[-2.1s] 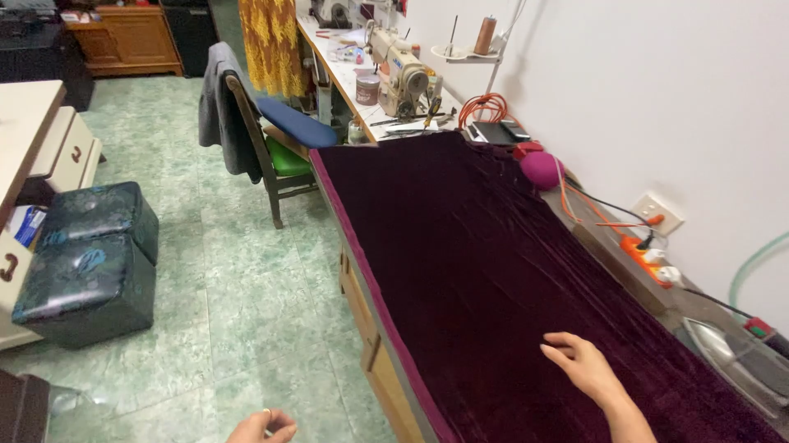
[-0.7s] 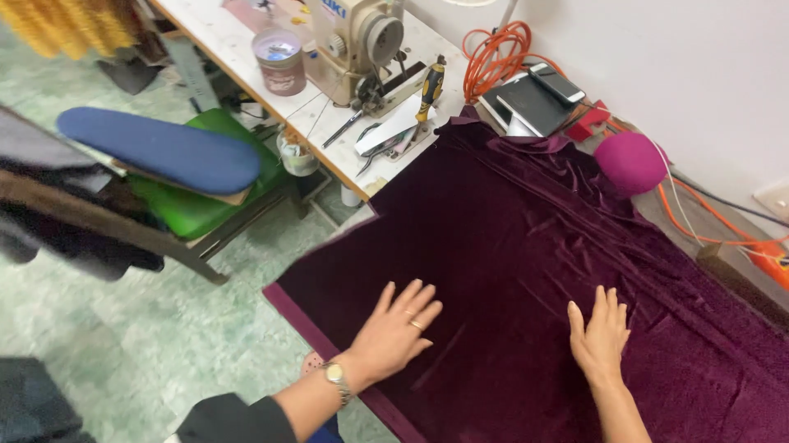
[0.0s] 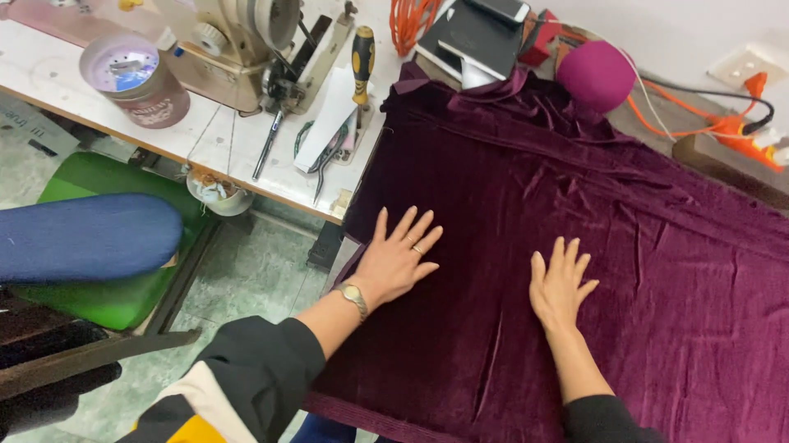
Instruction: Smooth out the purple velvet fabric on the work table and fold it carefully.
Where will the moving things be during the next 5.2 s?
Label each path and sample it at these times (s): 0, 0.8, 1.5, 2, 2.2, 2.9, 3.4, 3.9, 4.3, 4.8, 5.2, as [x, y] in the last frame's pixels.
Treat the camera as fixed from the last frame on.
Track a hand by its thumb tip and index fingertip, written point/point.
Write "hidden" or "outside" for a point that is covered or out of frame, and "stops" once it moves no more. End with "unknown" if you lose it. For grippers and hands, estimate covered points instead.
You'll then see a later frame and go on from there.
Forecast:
purple velvet fabric: [629, 289] [629, 289] [629, 289] [629, 289] [629, 289] [629, 289] [629, 289] [536, 237] [542, 230] [528, 258] [514, 276]
left hand: [438, 266]/[440, 228] [335, 206]/[337, 185] [394, 153]/[404, 145] [440, 100]/[447, 97] [453, 104]/[451, 87] [463, 149]/[477, 149] [408, 208]/[418, 209] [395, 212]/[399, 209] stops
right hand: [538, 255]/[561, 241] [552, 249]/[566, 235] [529, 321]/[529, 320] [452, 371]/[445, 369] [433, 380]/[426, 378] [398, 420]/[382, 422] [361, 347]/[365, 349] [356, 338]/[359, 343] [359, 335]/[361, 340] [291, 408]/[327, 363] [288, 387]/[309, 374]

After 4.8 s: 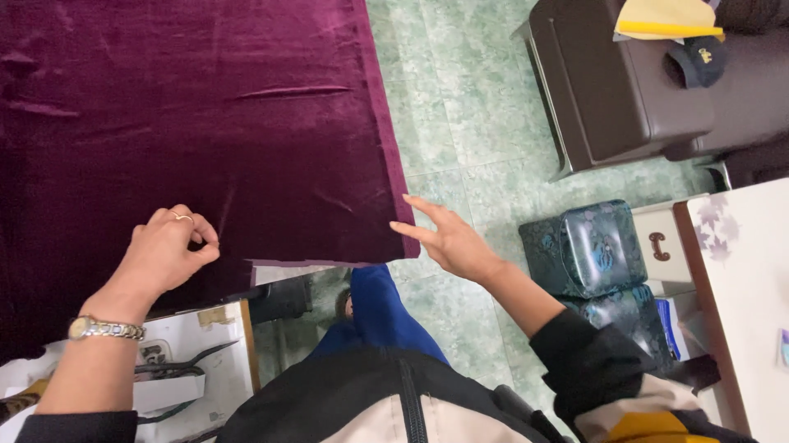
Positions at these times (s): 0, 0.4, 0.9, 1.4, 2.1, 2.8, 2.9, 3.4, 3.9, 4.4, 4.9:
purple velvet fabric: [185, 80] [228, 94] [219, 91] [143, 65] outside outside outside [122, 54] [122, 54] [122, 54] [235, 24]
left hand: [211, 248]/[215, 251] [210, 247]/[212, 249] [209, 248]/[211, 248] [218, 251]/[210, 246] [212, 221]/[165, 187] [160, 241]/[94, 230] [155, 236]/[86, 228] [78, 237]/[15, 241] [122, 248]/[80, 236] [325, 225]/[318, 219] [336, 231]/[329, 223]
right hand: [434, 235]/[392, 226] [423, 246]/[407, 234] [420, 246]/[397, 242] [436, 239]/[406, 240] [349, 192]/[344, 152] [300, 172]/[286, 134] [307, 179]/[290, 141] [378, 104]/[363, 84] [353, 77]/[343, 77] [343, 100]/[336, 98] [326, 106]/[320, 109]

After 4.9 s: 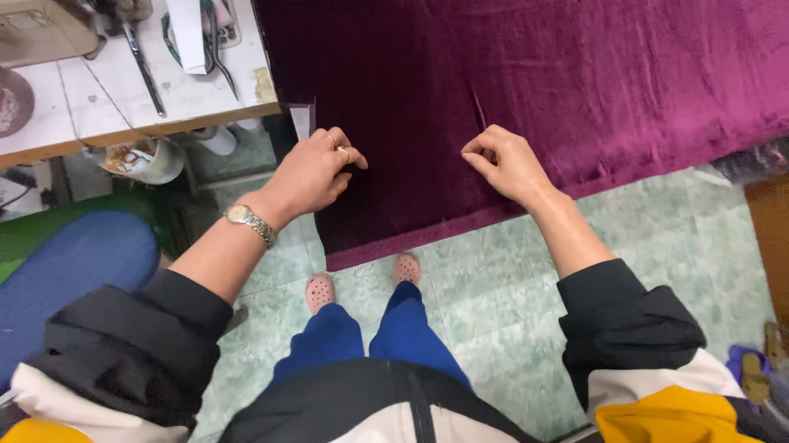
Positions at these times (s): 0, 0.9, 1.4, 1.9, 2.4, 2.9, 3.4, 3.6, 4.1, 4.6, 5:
purple velvet fabric: [530, 74] [506, 71] [517, 68] [526, 68] [536, 64] [544, 64] [545, 61] [548, 58] [555, 56] [557, 53] [560, 52]
left hand: [345, 177]/[353, 170] [350, 176]/[360, 154] [352, 174]/[358, 147] [362, 180]/[365, 157] [398, 193]/[387, 159] [401, 199]/[386, 160] stops
right hand: [469, 157]/[466, 152] [463, 126]/[459, 121] [466, 124]/[460, 119] [466, 139]/[461, 137] [467, 139]/[457, 136] [464, 134]/[455, 131] [510, 111]/[507, 113] [525, 99]/[519, 104] [557, 91]/[552, 96] [579, 117]/[582, 130] [607, 104]/[610, 115]

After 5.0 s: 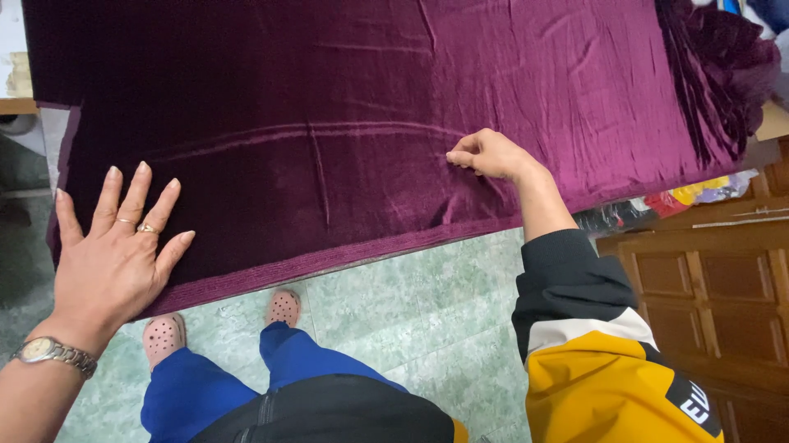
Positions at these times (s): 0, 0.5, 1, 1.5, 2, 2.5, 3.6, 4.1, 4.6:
purple velvet fabric: [413, 98] [411, 99] [411, 99] [412, 100] [408, 98] [396, 88] [393, 97] [399, 97] [400, 97]
left hand: [190, 240]/[175, 184] [190, 239]/[175, 183] [190, 238]/[177, 182] [190, 239]/[176, 183] [188, 240]/[174, 183] [130, 215]/[123, 169] [197, 286]/[188, 229] [196, 285]/[189, 230] [218, 295]/[206, 241]
right hand: [448, 156]/[453, 168] [464, 160]/[468, 167] [462, 170]/[462, 181] [465, 171]/[466, 184] [446, 178]/[445, 192] [373, 206]/[368, 211] [306, 229]/[303, 234] [309, 227]/[306, 231] [350, 234]/[345, 230]

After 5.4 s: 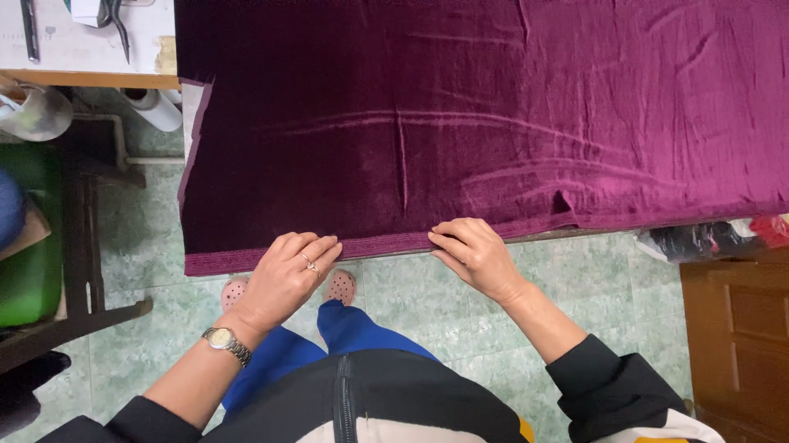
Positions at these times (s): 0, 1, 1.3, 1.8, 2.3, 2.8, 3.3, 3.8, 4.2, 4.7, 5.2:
purple velvet fabric: [493, 92] [475, 81] [465, 78] [532, 61] [519, 60] [530, 37] [507, 16] [493, 19] [492, 19] [481, 53] [506, 89]
left hand: [333, 262]/[339, 247] [222, 274]/[223, 255] [200, 276]/[208, 266] [228, 255]/[218, 234] [309, 142]/[289, 87] [309, 100]/[289, 43] [284, 27]/outside outside outside [345, 138]/[335, 94] [394, 259]/[400, 249]
right hand: [435, 250]/[432, 238] [394, 259]/[391, 248] [407, 256]/[403, 247] [424, 214]/[423, 208] [439, 133]/[455, 94] [418, 104]/[431, 66] [418, 50]/[427, 10] outside outside [462, 148]/[452, 111] [497, 188]/[486, 182]

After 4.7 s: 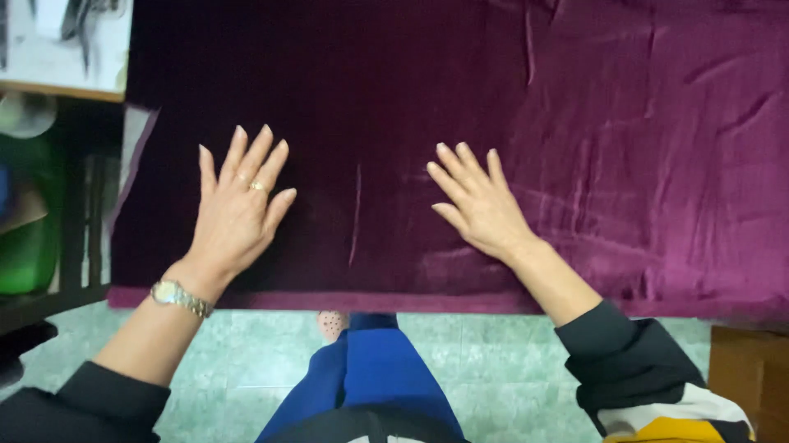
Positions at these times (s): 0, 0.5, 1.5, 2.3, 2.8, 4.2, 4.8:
purple velvet fabric: [462, 111] [475, 163] [482, 178] [479, 172] [477, 175] [482, 167] [481, 169]
left hand: [293, 191]/[286, 143] [333, 323]/[341, 314] [341, 321]/[345, 318] [349, 324]/[354, 318] [354, 320]/[362, 309] [314, 315]/[324, 311] [325, 313]/[334, 302]
right hand: [435, 206]/[428, 166] [457, 266]/[445, 258] [467, 295]/[458, 292] [435, 331]/[431, 322] [446, 324]/[441, 314] stops

